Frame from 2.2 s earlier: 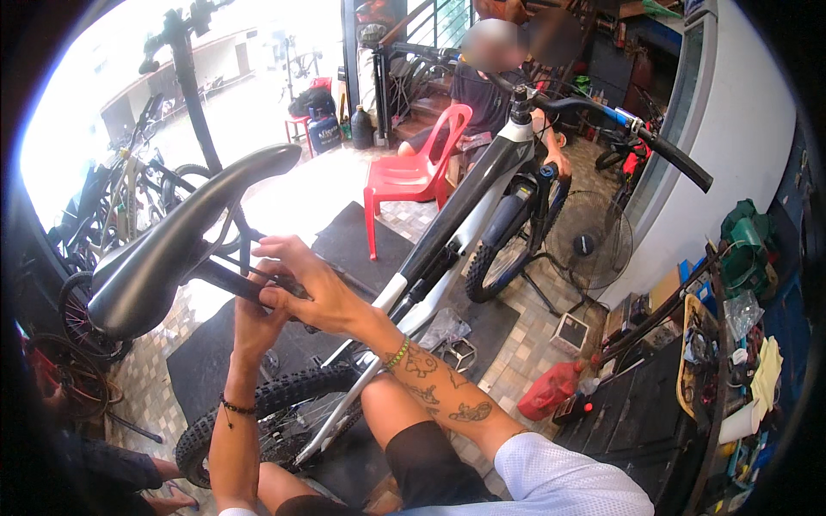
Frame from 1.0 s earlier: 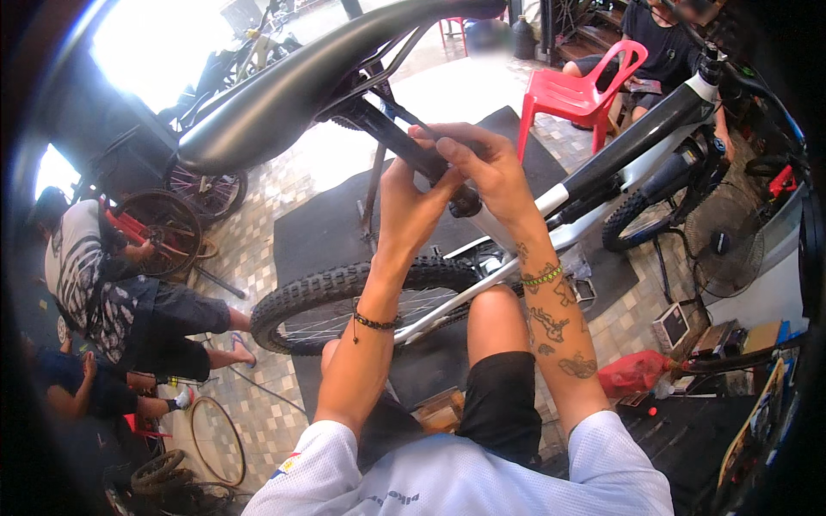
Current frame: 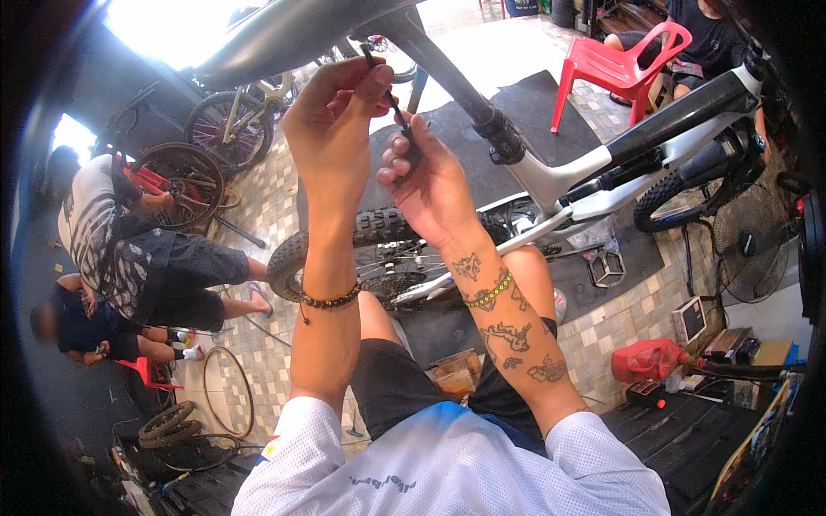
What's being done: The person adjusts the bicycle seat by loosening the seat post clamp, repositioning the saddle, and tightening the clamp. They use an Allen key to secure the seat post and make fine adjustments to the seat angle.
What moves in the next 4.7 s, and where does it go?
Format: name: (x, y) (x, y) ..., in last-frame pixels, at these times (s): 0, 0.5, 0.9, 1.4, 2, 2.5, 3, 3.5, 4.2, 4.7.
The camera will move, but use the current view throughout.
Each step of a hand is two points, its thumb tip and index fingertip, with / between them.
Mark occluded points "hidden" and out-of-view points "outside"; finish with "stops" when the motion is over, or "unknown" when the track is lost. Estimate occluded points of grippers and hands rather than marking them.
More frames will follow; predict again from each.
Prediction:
black T-handle Allen key: (395, 106) (369, 95) (365, 97) (362, 96) (371, 91) (388, 81) (405, 88) (387, 81) (540, 144) (506, 50)
left hand: (380, 72)/(377, 64) (277, 135)/(275, 130) (290, 163)/(288, 159) (314, 179)/(303, 177) (349, 144)/(333, 106) (385, 114)/(356, 98) (385, 45)/(386, 37) (391, 40)/(397, 40) (432, 92)/(409, 98) (446, 61)/(436, 33)
right hand: (426, 120)/(401, 118) (400, 90)/(389, 74) (404, 78)/(385, 64) (395, 74)/(373, 62) (415, 81)/(367, 70) (424, 2)/(426, 15) (400, 51)/(428, 45) (389, 99)/(443, 45) (544, 152)/(527, 131) (520, 52)/(489, 41)

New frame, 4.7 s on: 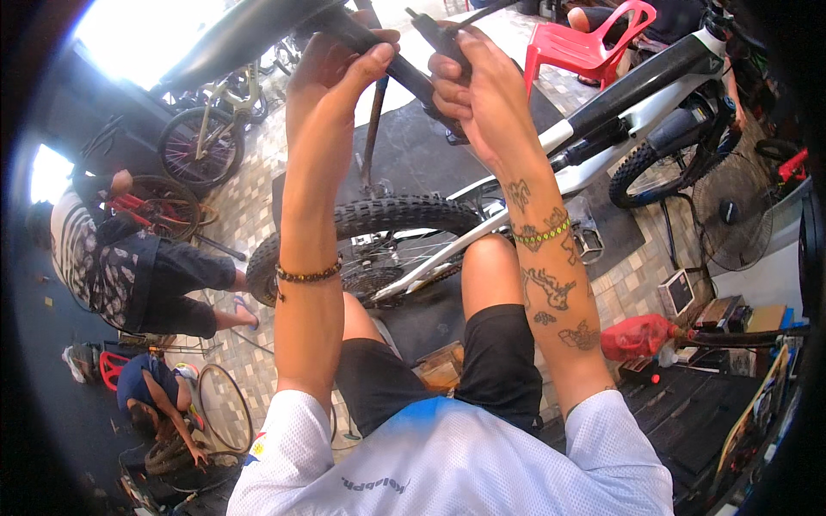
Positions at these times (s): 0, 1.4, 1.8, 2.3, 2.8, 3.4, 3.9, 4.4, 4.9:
black T-handle Allen key: (448, 36) (418, 20) (406, 25) (434, 9) (391, 25) (424, 42) (443, 36) (437, 33) (437, 31)
left hand: (384, 53)/(376, 28) (371, 29)/(357, 16) (376, 36)/(364, 19) (411, 18)/(394, 11) (315, 34)/(313, 15) (192, 42)/(156, 45) unknown
right hand: (462, 36)/(432, 30) (416, 11)/outside outside outside outside/(384, 1) (414, 10)/(404, 16) (446, 6)/(432, 20) (435, 16)/(436, 13) (401, 32)/(411, 7)

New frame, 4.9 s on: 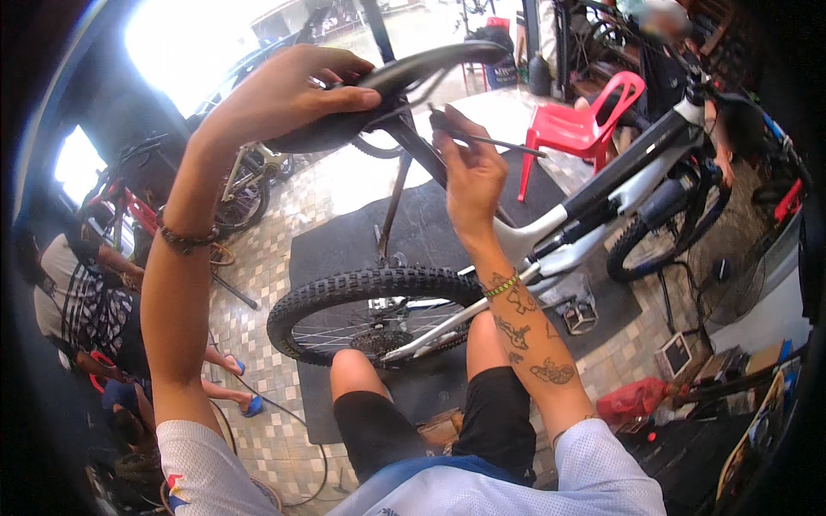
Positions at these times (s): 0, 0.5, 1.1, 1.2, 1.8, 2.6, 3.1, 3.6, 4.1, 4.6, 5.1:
black T-handle Allen key: (465, 134) (437, 132) (447, 132) (433, 139) (478, 106) (453, 112) (445, 125) (446, 273) (368, 259) (383, 168) (393, 154)
left hand: (376, 102)/(363, 74) (361, 99)/(355, 69) (370, 86)/(361, 69) (373, 50)/(349, 51) (463, 64)/(431, 61) (464, 56)/(440, 52) (428, 69)/(402, 67) (446, 323)/(417, 261) (369, 246)/(378, 240) (355, 170)/(367, 162) (367, 147)/(378, 135)
right hand: (438, 133)/(447, 111) (421, 134)/(423, 111) (433, 122)/(439, 109) (423, 123)/(431, 107) (443, 106)/(514, 101) (450, 98)/(452, 99) (448, 90)/(457, 83) (475, 234)/(454, 227) (373, 281)/(369, 231) (384, 162)/(401, 120) (381, 153)/(406, 120)

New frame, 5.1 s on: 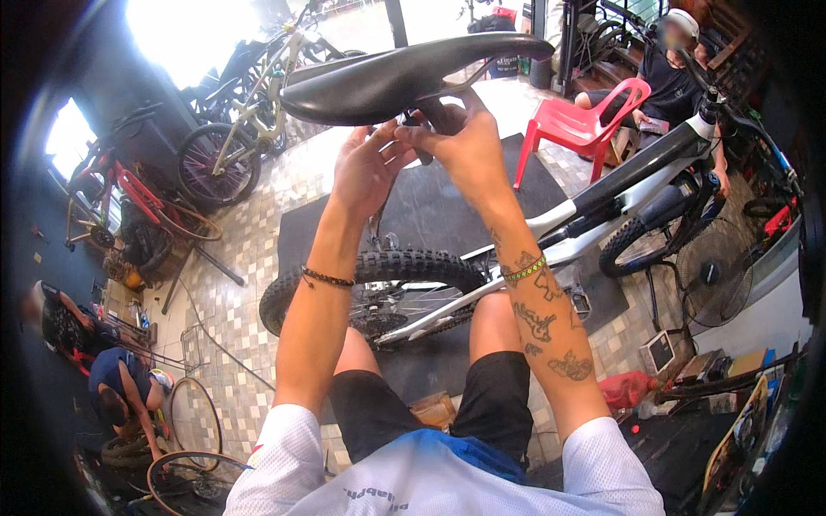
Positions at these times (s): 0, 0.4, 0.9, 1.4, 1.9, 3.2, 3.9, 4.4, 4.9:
black T-handle Allen key: (410, 132) (407, 146) (409, 130) (393, 135) (400, 154) (386, 128) (390, 145) (391, 137) (393, 133)
left hand: (382, 123)/(393, 111) (388, 125)/(401, 115) (383, 113)/(399, 104) (313, 126)/(331, 149) (360, 190)/(374, 174) (340, 113)/(339, 123) (329, 169)/(326, 172) (334, 132)/(343, 125) (355, 125)/(361, 110)
right hand: (403, 130)/(428, 98) (398, 128)/(422, 99) (400, 146)/(426, 115) (397, 124)/(433, 106) (401, 134)/(414, 113) (396, 121)/(419, 101) (387, 130)/(396, 120) (381, 122)/(414, 79) (380, 121)/(408, 83)

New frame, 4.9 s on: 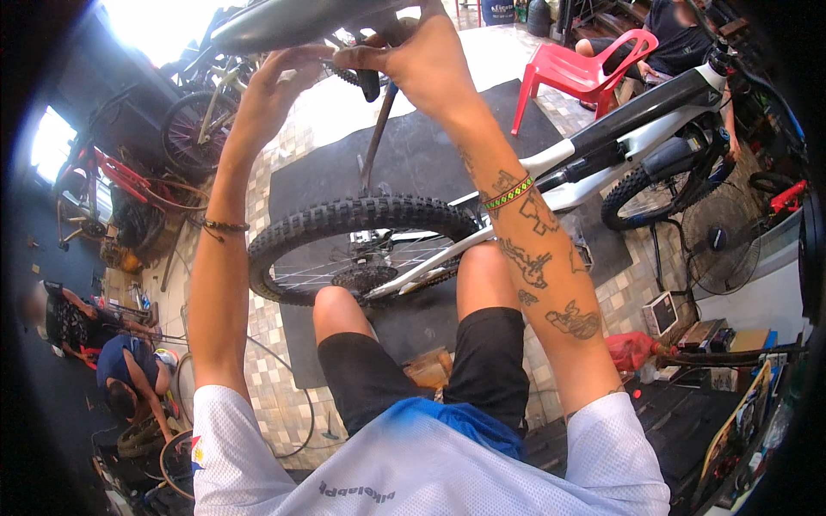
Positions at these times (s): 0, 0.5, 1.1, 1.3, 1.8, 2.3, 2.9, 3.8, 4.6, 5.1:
black T-handle Allen key: (357, 71) (341, 62) (346, 80) (353, 78) (354, 75) (347, 78) (355, 79) (365, 80) (367, 63) (376, 67)
left hand: (316, 69)/(324, 53) (325, 79)/(329, 65) (319, 75)/(324, 55) (334, 70)/(340, 52) (331, 61)/(338, 44) (329, 79)/(327, 63) (316, 114)/(314, 111) (324, 72)/(326, 58) (345, 54)/(356, 38) (383, 54)/(394, 29)
right hand: (336, 58)/(367, 15) (351, 67)/(388, 16) (333, 68)/(378, 21) (336, 63)/(381, 21) (339, 75)/(378, 27) (342, 67)/(373, 25) (348, 58)/(364, 37) (339, 62)/(365, 22) (344, 67)/(383, 28) (350, 60)/(382, 31)

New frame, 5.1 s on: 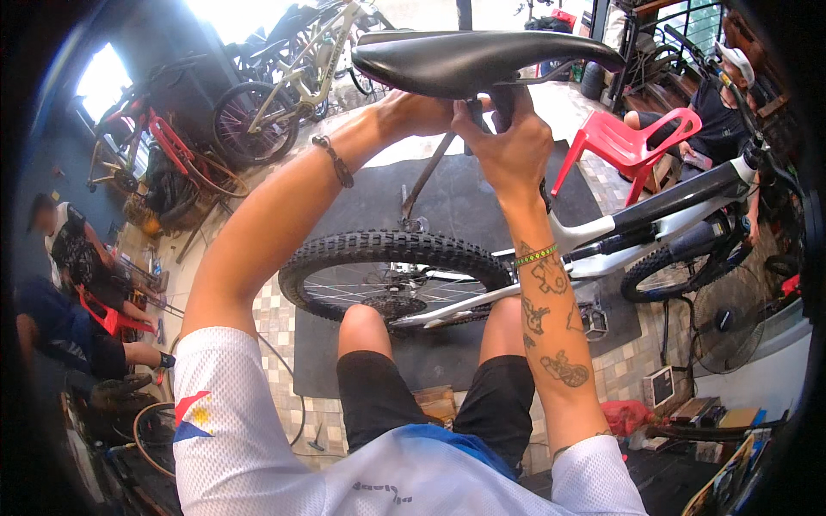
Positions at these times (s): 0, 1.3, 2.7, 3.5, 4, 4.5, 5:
black T-handle Allen key: (472, 119) (470, 122) (484, 127) (462, 123) (469, 127) (464, 119) (450, 122)
left hand: (479, 107)/(492, 85) (458, 114)/(463, 132) (483, 135)/(504, 148) (449, 118)/(441, 127) (452, 128)/(448, 123) (443, 117)/(446, 95) (407, 102)/(426, 58)
right hand: (455, 107)/(487, 88) (510, 101)/(487, 123) (492, 115)/(484, 116) (471, 116)/(474, 102) (467, 121)/(475, 109) (465, 125)/(487, 80) (455, 118)/(486, 82)

